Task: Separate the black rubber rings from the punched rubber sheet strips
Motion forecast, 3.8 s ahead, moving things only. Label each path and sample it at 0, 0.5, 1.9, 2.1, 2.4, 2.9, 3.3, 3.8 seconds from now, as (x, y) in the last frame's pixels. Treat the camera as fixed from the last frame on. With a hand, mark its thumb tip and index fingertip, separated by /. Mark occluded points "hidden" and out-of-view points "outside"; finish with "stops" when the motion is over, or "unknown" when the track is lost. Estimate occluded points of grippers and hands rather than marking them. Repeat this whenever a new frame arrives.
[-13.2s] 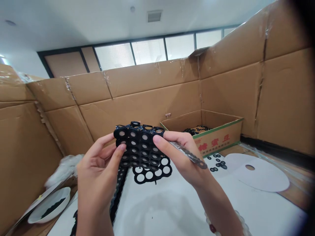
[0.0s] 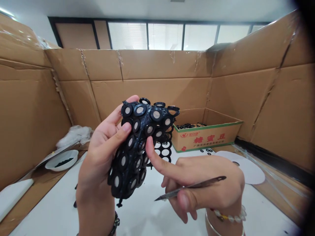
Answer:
black punched rubber sheet with rings: (139, 141) (144, 134) (146, 122) (150, 125) (159, 119) (166, 122) (157, 148) (152, 162)
metal tweezers: (190, 187) (191, 184) (173, 162) (167, 159) (175, 157) (180, 163) (189, 158) (188, 115)
left hand: (135, 123)/(136, 98) (142, 119)/(137, 95) (152, 136)/(138, 95) (151, 141)/(141, 103) (161, 131)/(145, 99) (165, 133)/(153, 108) (164, 137)/(154, 114) (152, 146)/(151, 116)
right hand: (172, 215)/(139, 152) (174, 207)/(144, 147) (144, 146)/(152, 158) (143, 140)/(148, 152) (149, 135)/(149, 140) (156, 130)/(156, 140) (159, 137)/(151, 134) (179, 107)/(172, 120)

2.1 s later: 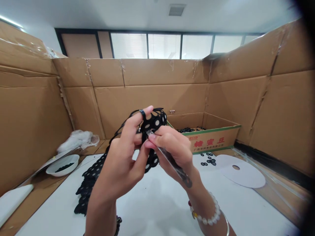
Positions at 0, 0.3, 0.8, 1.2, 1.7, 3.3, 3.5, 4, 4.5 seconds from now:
black punched rubber sheet with rings: (154, 128) (161, 123) (168, 125) (160, 149) (155, 162) (141, 127) (144, 128) (152, 130) (158, 138)
metal tweezers: (170, 159) (177, 157) (182, 162) (190, 157) (188, 119) (163, 161) (167, 152) (175, 158) (222, 125)
left hand: (154, 143)/(145, 108) (164, 133)/(148, 105) (168, 135)/(155, 113) (166, 139)/(157, 118) (155, 147)/(154, 120) (151, 136)/(142, 100) (152, 135)/(148, 103) (163, 135)/(155, 105) (159, 135)/(151, 103)
right hand: (148, 142)/(152, 153) (153, 137)/(153, 141) (159, 132)/(159, 141) (162, 139)/(155, 136) (179, 112)/(173, 123) (149, 142)/(151, 152) (154, 135)/(156, 146) (161, 135)/(161, 140) (192, 117)/(197, 127)

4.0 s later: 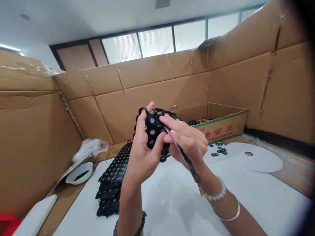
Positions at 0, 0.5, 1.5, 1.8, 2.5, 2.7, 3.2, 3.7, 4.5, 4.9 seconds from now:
black punched rubber sheet with rings: (155, 130) (162, 137) (137, 126) (150, 124) (148, 129) (148, 130) (159, 137) (160, 133) (159, 133) hidden
metal tweezers: (182, 154) (224, 115) (166, 160) (174, 152) (172, 133) (175, 137) (185, 114) (205, 111) (212, 111) (197, 146)
left hand: (168, 133)/(155, 104) (163, 134)/(149, 103) (155, 125)/(125, 98) (167, 133)/(141, 99) (156, 131)/(145, 102) (156, 132)/(144, 100) (165, 141)/(157, 108) (166, 140)/(150, 103) (178, 137)/(145, 98) unknown
right hand: (165, 134)/(165, 138) (192, 112)/(199, 121) (155, 141)/(157, 154) (165, 137)/(167, 149) (156, 128)/(162, 134) (160, 129)/(158, 135) (175, 117)/(177, 123) (187, 113)/(189, 117) (188, 113)/(191, 122) (163, 136)/(166, 142)

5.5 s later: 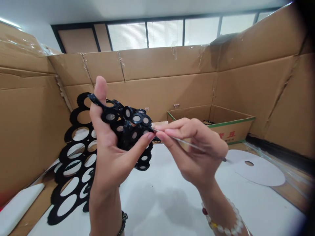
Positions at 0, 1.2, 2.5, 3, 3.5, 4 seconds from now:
black punched rubber sheet with rings: hidden (146, 136) (139, 128) (139, 127) (157, 136) (157, 141)
metal tweezers: (190, 144) (237, 132) (169, 153) (172, 139) (213, 123) (212, 115)
right hand: (158, 136)/(167, 142) (203, 116)/(204, 128) (157, 133)/(154, 144) (161, 126)/(157, 136) (189, 117)/(183, 121) (190, 108)/(187, 120)

